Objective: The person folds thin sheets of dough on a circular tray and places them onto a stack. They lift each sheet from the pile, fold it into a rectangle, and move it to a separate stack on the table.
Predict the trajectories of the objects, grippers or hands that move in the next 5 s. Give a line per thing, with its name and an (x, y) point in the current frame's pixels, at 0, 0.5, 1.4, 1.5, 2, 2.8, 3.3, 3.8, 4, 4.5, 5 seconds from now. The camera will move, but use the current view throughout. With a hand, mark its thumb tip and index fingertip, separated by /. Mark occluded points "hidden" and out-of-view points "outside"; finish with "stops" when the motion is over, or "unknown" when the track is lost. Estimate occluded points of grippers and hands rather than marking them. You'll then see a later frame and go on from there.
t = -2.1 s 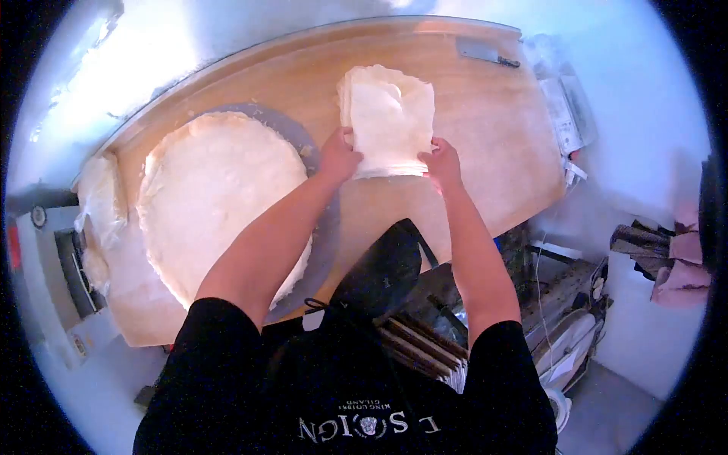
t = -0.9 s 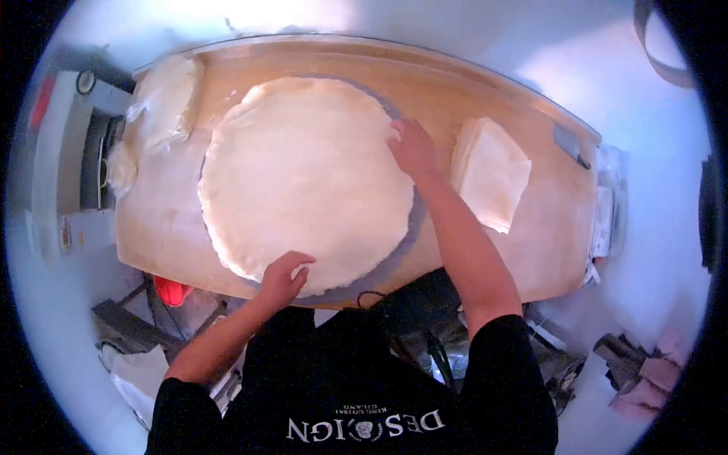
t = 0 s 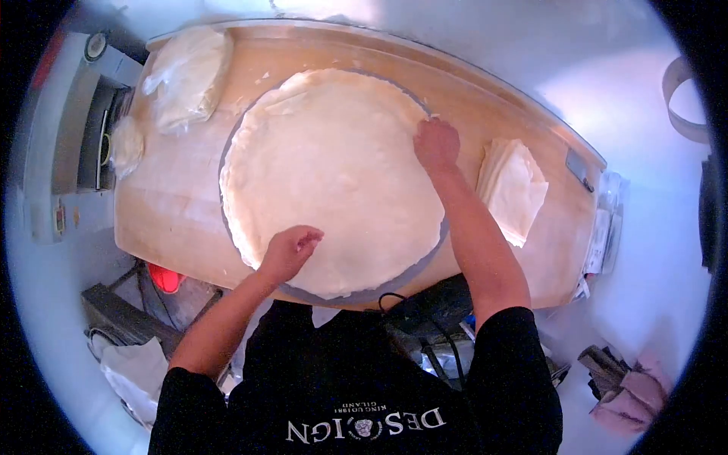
thin pale dough sheet: (332, 182) (333, 182) (327, 198) (327, 195) (323, 207) (358, 285) (353, 239) (347, 171) (345, 180) (337, 195) (329, 192)
left hand: (314, 242)/(318, 234) (312, 253)/(315, 246) (289, 166)/(294, 142) (279, 146)/(284, 117) (268, 123)/(275, 113) (244, 343)/(249, 331) (113, 273)/(102, 258) (153, 242)/(140, 223) (234, 265)/(234, 254) (244, 295)/(242, 288) (248, 269)/(241, 262)
right hand: (422, 135)/(425, 133) (416, 140)/(423, 136) (403, 188)/(403, 186) (404, 190)/(406, 188) (420, 219)/(427, 213) (477, 293)/(475, 277) (560, 282)/(567, 260) (536, 246)/(535, 226) (468, 259)/(455, 249) (451, 274)/(443, 264) (427, 177)/(434, 165)

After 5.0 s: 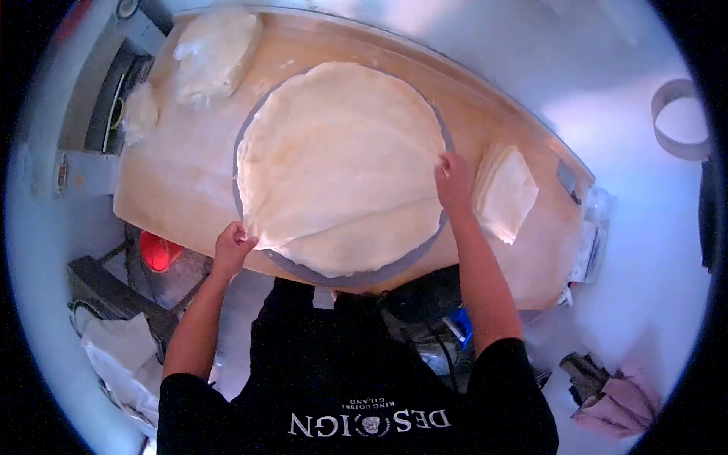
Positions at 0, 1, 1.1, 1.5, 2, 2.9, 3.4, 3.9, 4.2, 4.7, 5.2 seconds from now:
thin pale dough sheet: (339, 176) (344, 175) (346, 174) (359, 185) (361, 184) (328, 179) (330, 185) (329, 187) (329, 188) (329, 188) (359, 180)
left hand: (256, 241)/(249, 234) (308, 241)/(307, 214) (337, 225)/(344, 198) (347, 147)/(347, 135) (366, 164)/(372, 143) (386, 242)/(390, 230) (370, 260)/(375, 240) (271, 242)/(270, 249) (267, 239)/(266, 245) (279, 238)/(271, 239) (381, 224)/(381, 214)
right hand: (434, 168)/(441, 158) (456, 199)/(457, 202) (455, 196)/(454, 202) (445, 197)/(447, 202) (447, 195)/(448, 196) (357, 213)/(352, 204) (371, 158)/(366, 146) (355, 209)/(357, 175) (347, 229)/(348, 218) (344, 234)/(341, 224) (388, 238)/(391, 235)

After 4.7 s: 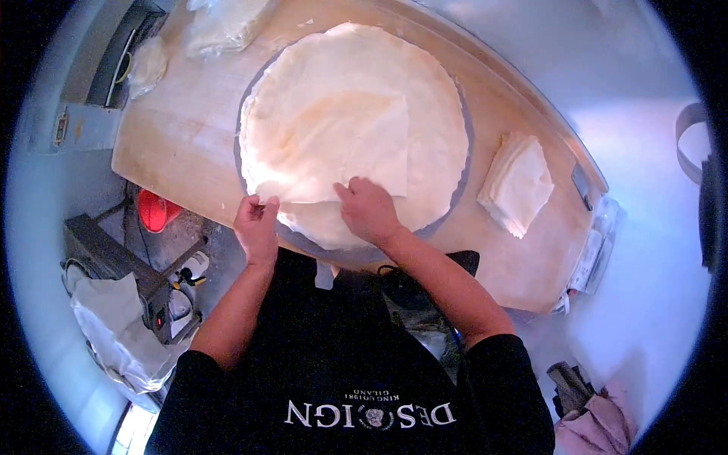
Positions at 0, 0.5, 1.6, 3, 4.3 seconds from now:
thin pale dough sheet: (336, 150) (368, 146) (400, 184) (536, 186) (527, 183)
thin pale dough sheet: hidden hidden hidden (403, 137) (367, 136)
left hand: (275, 200)/(267, 201) (388, 197)/(389, 186) (353, 186)/(363, 187) (502, 233)/(521, 218) (319, 235)/(322, 228)
right hand: (347, 202)/(345, 192) (394, 213)/(398, 211) (421, 197)/(421, 177) (533, 186)/(555, 177) (462, 152)/(466, 152)

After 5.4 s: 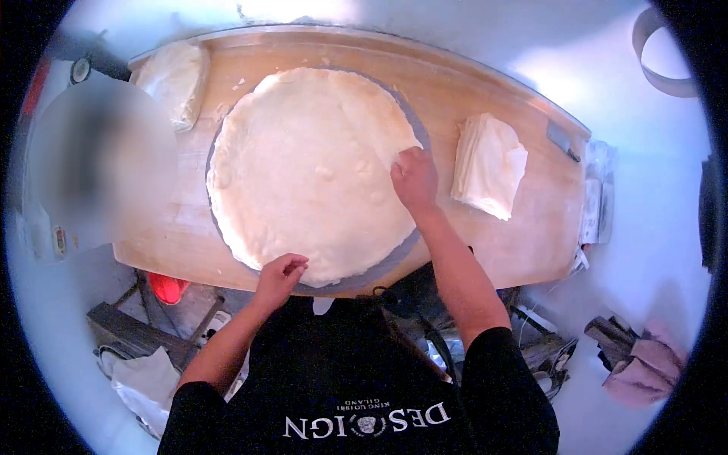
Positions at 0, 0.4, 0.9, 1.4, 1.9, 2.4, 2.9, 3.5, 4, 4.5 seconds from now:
thin pale dough sheet: (313, 176) (309, 178) (311, 177) (291, 180) (227, 199) (125, 231) (271, 209) (421, 222) (301, 102) (310, 196)
left hand: (302, 269)/(304, 261) (326, 206)/(329, 206) (350, 161)/(351, 157) (291, 189)/(297, 180) (154, 214)/(176, 190) (37, 282)/(41, 212) (221, 291)/(198, 230) (282, 183)/(287, 167) (121, 141)/(105, 125) (250, 274)/(249, 272)
right hand: (393, 166)/(398, 164) (363, 190)/(367, 191) (401, 180)/(402, 177) (405, 209)/(401, 200) (403, 212)/(400, 198) (227, 374)/(165, 271) (344, 257)/(250, 222) (593, 155)/(570, 137) (548, 108)/(544, 91) (425, 254)/(410, 245)

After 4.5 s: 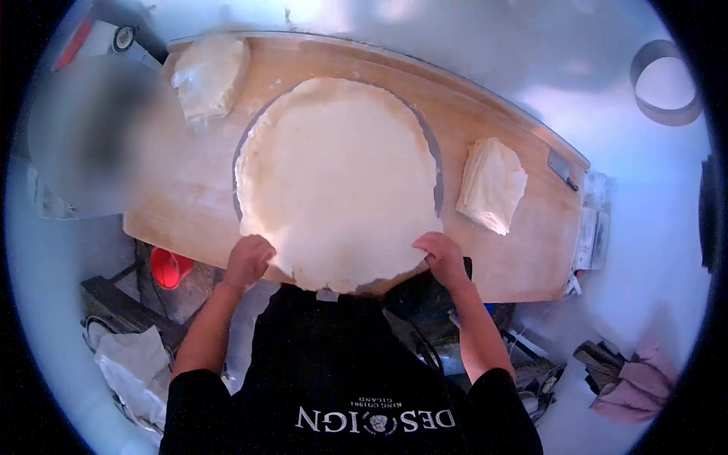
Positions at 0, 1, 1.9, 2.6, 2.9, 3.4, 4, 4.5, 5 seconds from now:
thin pale dough sheet: (339, 188) (341, 170) (327, 170) (359, 75) (348, 109) (344, 169) (329, 176) (320, 177) (323, 178)
left hand: (268, 255)/(268, 252) (267, 205)/(251, 168) (246, 197)/(239, 181) (323, 209)/(355, 219) (228, 163)/(260, 141) (260, 206)/(247, 193) (371, 241)/(379, 216) (361, 233)/(361, 208) (343, 241)/(345, 223)
right hand: (432, 252)/(420, 243) (422, 185)/(435, 182) (287, 218)/(289, 199) (448, 51)/(432, 32) (485, 148)/(479, 132) (433, 205)/(435, 198) (367, 199)/(370, 181) (387, 184)/(385, 175) (385, 155)/(387, 143)

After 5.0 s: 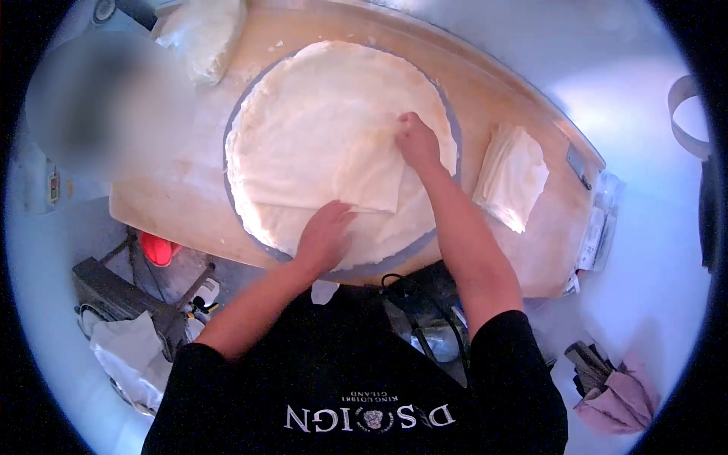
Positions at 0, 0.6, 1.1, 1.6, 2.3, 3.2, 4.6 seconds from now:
thin pale dough sheet: (328, 157) (325, 157) (329, 160) (371, 159) (368, 163) (537, 192) (523, 181)
left hand: (349, 235)/(352, 214) (248, 192)/(248, 201) (256, 193)/(249, 194) (380, 210)/(383, 200) (362, 163)/(361, 124) (522, 182)/(519, 161) (315, 245)/(318, 239)
right hand: (401, 136)/(404, 122) (358, 192)/(366, 159) (338, 227)/(334, 197) (358, 241)/(354, 226) (390, 195)/(407, 189) (563, 215)/(562, 193) (436, 171)/(443, 167)

